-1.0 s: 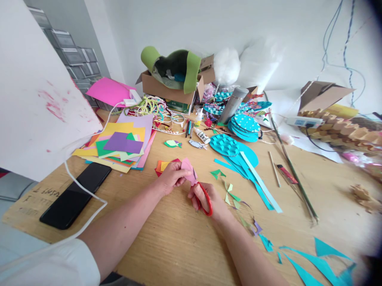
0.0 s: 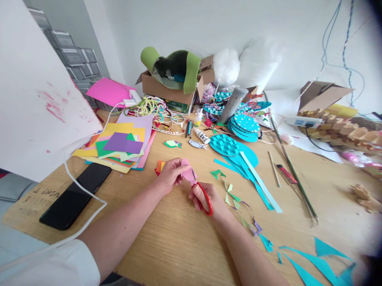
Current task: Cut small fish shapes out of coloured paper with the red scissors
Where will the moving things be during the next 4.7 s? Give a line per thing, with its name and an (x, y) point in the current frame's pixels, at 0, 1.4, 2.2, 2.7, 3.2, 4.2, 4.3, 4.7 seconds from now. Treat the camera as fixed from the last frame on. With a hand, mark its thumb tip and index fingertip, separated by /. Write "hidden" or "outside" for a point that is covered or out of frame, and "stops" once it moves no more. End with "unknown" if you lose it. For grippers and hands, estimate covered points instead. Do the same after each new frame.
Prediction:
small pink paper piece: (189, 172) (196, 176) stops
left hand: (192, 166)/(186, 170) (196, 172)/(195, 173) (196, 173)/(193, 175) (196, 172)/(191, 174) (196, 173)/(190, 178) stops
right hand: (191, 185)/(192, 200) (197, 180)/(191, 195) stops

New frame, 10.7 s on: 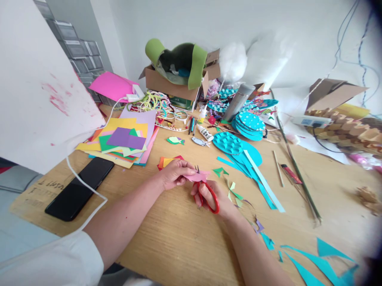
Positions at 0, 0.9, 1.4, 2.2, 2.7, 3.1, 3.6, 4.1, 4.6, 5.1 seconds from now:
small pink paper piece: (196, 176) (196, 177) (197, 177) (199, 175) (194, 170) stops

